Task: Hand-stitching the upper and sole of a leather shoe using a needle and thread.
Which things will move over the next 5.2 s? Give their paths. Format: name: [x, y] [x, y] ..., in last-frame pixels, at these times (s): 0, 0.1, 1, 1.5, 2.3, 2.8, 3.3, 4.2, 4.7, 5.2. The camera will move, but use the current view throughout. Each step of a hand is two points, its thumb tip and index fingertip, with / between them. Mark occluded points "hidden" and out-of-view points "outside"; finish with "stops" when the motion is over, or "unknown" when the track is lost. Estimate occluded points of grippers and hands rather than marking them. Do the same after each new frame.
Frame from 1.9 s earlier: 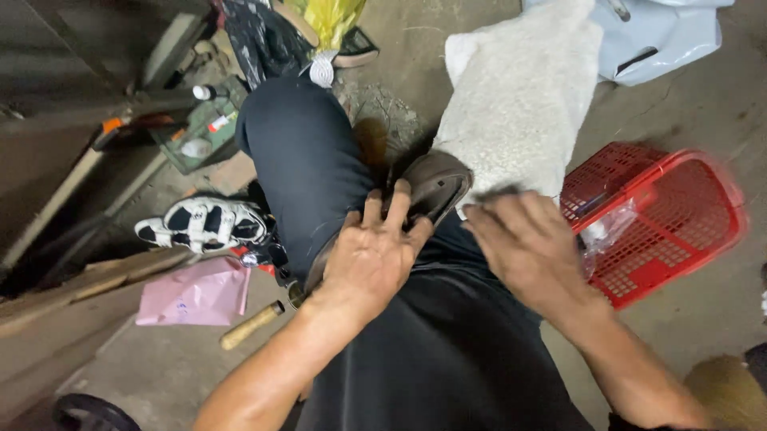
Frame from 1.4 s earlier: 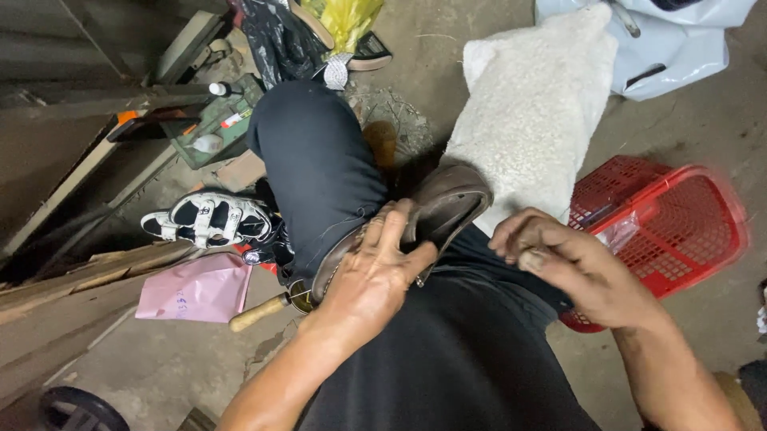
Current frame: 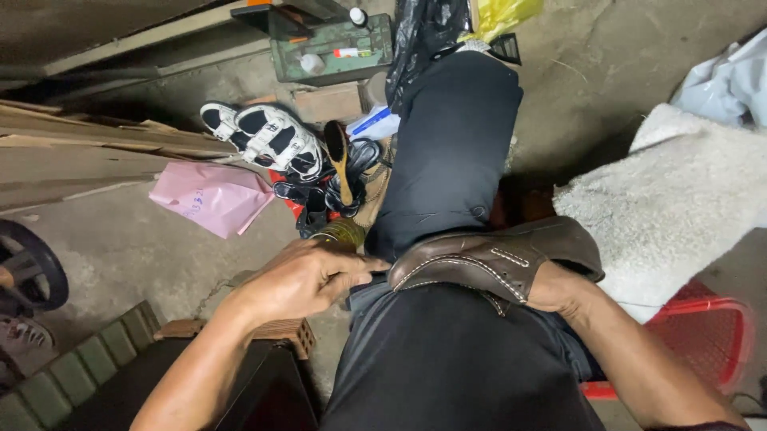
wooden-handled stitching awl: [357, 265] [356, 265] [361, 251] [364, 253] [366, 257] [371, 262] [379, 259] [363, 238] [258, 223] [376, 245]
dark stitching thread: hidden hidden hidden hidden hidden hidden hidden hidden [359, 238] [625, 306]
left hand: [354, 287]/[379, 278] [359, 285]/[385, 274] [382, 259]/[399, 254] [388, 261]/[402, 256] [371, 276]/[395, 262] [385, 278]/[395, 269] [400, 270]/[405, 262] [402, 257]/[380, 247] [307, 241]/[264, 232] [421, 281]/[391, 212]
right hand: [529, 245]/[532, 254] [524, 243]/[527, 251] [500, 238]/[503, 248] [497, 237]/[501, 247] [489, 234]/[495, 245] [510, 253]/[521, 271] [522, 266]/[535, 286] [517, 265]/[527, 285] [518, 261]/[532, 283] [660, 266]/[688, 279]

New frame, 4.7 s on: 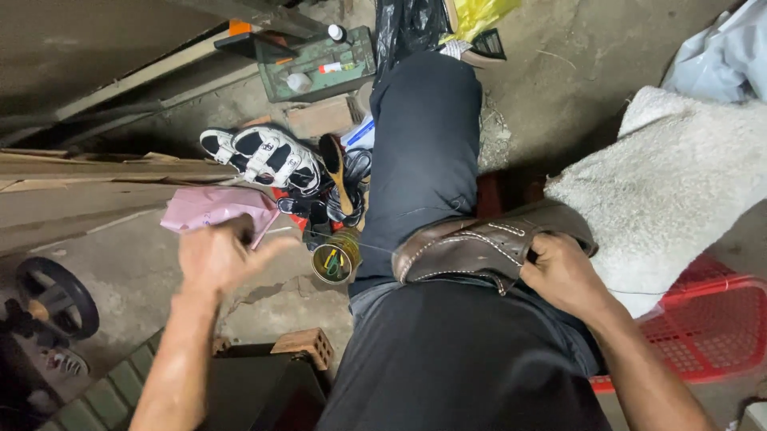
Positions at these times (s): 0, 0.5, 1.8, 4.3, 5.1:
brown leather shoe: [489, 245] [485, 240] [491, 246] [487, 246] [465, 237]
wooden-handled stitching awl: [246, 235] [361, 246] [363, 256] [366, 263] [344, 248]
dark stitching thread: [348, 241] [626, 287] [605, 293] [629, 258] [555, 250]
left hand: [296, 248]/[255, 243] [407, 279]/[375, 212] [392, 264]/[394, 270] [406, 266]/[390, 224] [384, 242]/[375, 208]
right hand: [512, 250]/[528, 271] [657, 243]/[689, 254] [408, 273]/[403, 237] [710, 235]/[762, 200] [397, 280]/[417, 211]

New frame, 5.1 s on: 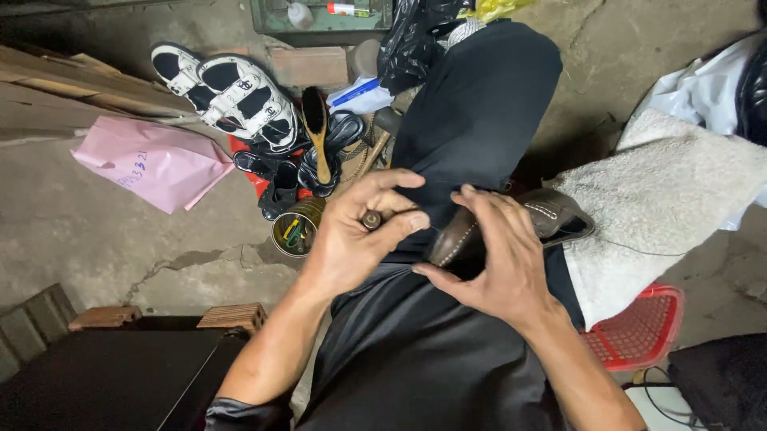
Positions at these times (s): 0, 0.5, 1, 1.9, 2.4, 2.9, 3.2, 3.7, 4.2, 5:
brown leather shoe: [513, 225] [501, 231] [507, 237] [495, 226] [498, 229] [500, 232] [503, 232] [506, 244] [507, 253] [511, 249]
wooden-handled stitching awl: [373, 220] [393, 254] [422, 246] [364, 228] [385, 224] [402, 226] [332, 232] [41, 259] [253, 220] [340, 262]
dark stitching thread: [635, 249] [634, 241] [629, 242] [621, 236] [624, 243] [630, 249] [625, 248] [240, 252] [599, 237] [636, 240]
left hand: [422, 219]/[418, 179] [423, 246]/[434, 252] [442, 231]/[470, 224] [381, 225]/[382, 217] [388, 223]/[406, 195] [417, 224]/[433, 205] [352, 242]/[362, 242] [26, 227]/[22, 243] [285, 212]/[298, 208] [381, 259]/[372, 277]
right hand: [420, 263]/[464, 190] [429, 276]/[491, 194] [436, 287]/[519, 207] [391, 258]/[423, 198] [397, 268]/[436, 207] [404, 268]/[448, 200] [405, 267]/[449, 197] [404, 301]/[434, 230] [599, 274]/[589, 259] [560, 270]/[571, 252]

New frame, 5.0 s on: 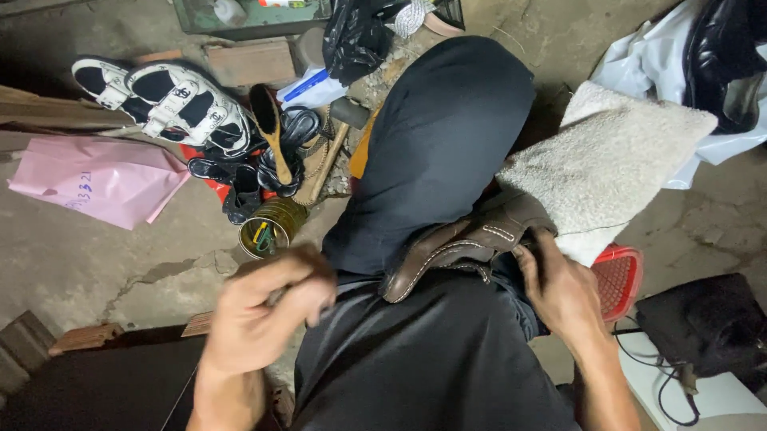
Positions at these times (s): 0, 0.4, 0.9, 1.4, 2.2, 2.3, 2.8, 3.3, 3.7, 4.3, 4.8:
brown leather shoe: [470, 243] [466, 243] [463, 245] [459, 239] [492, 255] [494, 266] [567, 333] [580, 326] [565, 315] [487, 240] [488, 217]
wooden-handled stitching awl: [282, 293] [341, 297] [349, 313] [341, 309] [417, 339] [418, 367] outside outside [584, 415] [364, 299] [351, 260]
dark stitching thread: [581, 231] [577, 233] [574, 231] [399, 267] hidden hidden hidden hidden hidden [555, 256] [555, 256]
left hand: [324, 285]/[319, 302] [402, 311]/[359, 287] [399, 295]/[357, 310] [405, 289]/[357, 306] [458, 287]/[404, 303] [457, 310]/[424, 304] [433, 355]/[458, 323] [475, 367]/[532, 342] [456, 370]/[515, 335] [333, 296]/[376, 276] [352, 284]/[390, 251]
right hand: [521, 256]/[531, 236] [523, 264]/[537, 273] [638, 292]/[640, 309] [523, 253]/[545, 267] [426, 294]/[440, 241] [432, 302]/[449, 253] [520, 361]/[564, 286] [542, 366]/[581, 290] [518, 362]/[566, 288] [384, 296]/[402, 248] [381, 278]/[396, 233]

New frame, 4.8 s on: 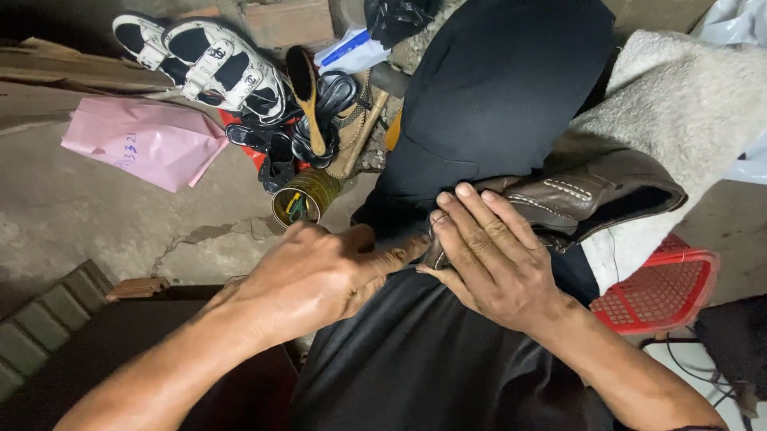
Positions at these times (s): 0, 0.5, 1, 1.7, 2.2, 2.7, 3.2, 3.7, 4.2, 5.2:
brown leather shoe: [551, 208] [556, 207] [570, 226] [541, 221] [557, 229] [634, 255] [560, 223] [563, 237] [564, 246] [505, 224]
wooden-handled stitching awl: [383, 251] [392, 239] [402, 230] [419, 207] [393, 259] [393, 259] [393, 259] [393, 259] [393, 259] [339, 303]
dark stitching thread: [614, 254] [614, 254] [614, 254] [614, 254] [621, 269] [625, 316] [616, 241] [650, 251] [632, 272] hidden
left hand: [383, 272]/[428, 239] [389, 251]/[419, 235] [415, 238]/[389, 258] [434, 241]/[437, 205] [543, 262]/[552, 244] [623, 331]/[610, 328] [555, 246]/[570, 237] [554, 274]/[565, 274] [520, 268]/[553, 284] [359, 306]/[382, 290]
right hand: [415, 268]/[436, 219] [415, 251]/[441, 203] [455, 288]/[481, 230] [578, 265]/[624, 241] [698, 309]/[693, 296] [747, 383]/[759, 359] [750, 299]/[756, 293] [569, 264]/[566, 264] [704, 320]/[682, 326] [537, 217]/[518, 224]

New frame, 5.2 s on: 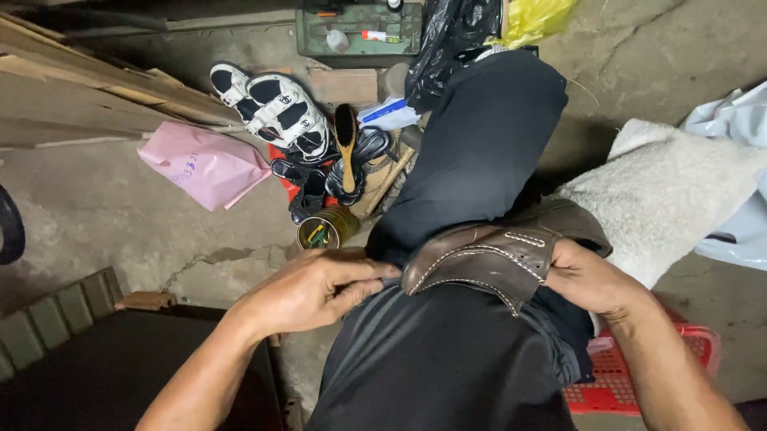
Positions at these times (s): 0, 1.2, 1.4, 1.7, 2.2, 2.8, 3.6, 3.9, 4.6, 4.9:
brown leather shoe: [503, 254] [506, 260] [506, 259] [504, 259] [503, 260] [509, 259] [504, 256] [504, 255] [517, 242] [509, 244]
wooden-handled stitching awl: [360, 279] [387, 221] [388, 222] [388, 224] [390, 225] [387, 239] [392, 227] [384, 217] [395, 222] [376, 226]
left hand: [375, 287]/[394, 281] [407, 224]/[420, 227] [403, 226]/[418, 227] [403, 230]/[413, 229] [404, 228]/[416, 232] [397, 244]/[410, 240] [396, 235]/[405, 230] [417, 234]/[377, 233] [436, 262]/[412, 184] [409, 270]/[399, 193]
right hand: [532, 252]/[515, 257] [480, 244]/[464, 242] [479, 243]/[463, 239] [478, 243]/[462, 237] [473, 244]/[456, 236] [495, 251]/[477, 239] [526, 273]/[503, 261] [519, 271]/[504, 266] [657, 304]/[660, 293] [494, 286]/[516, 246]

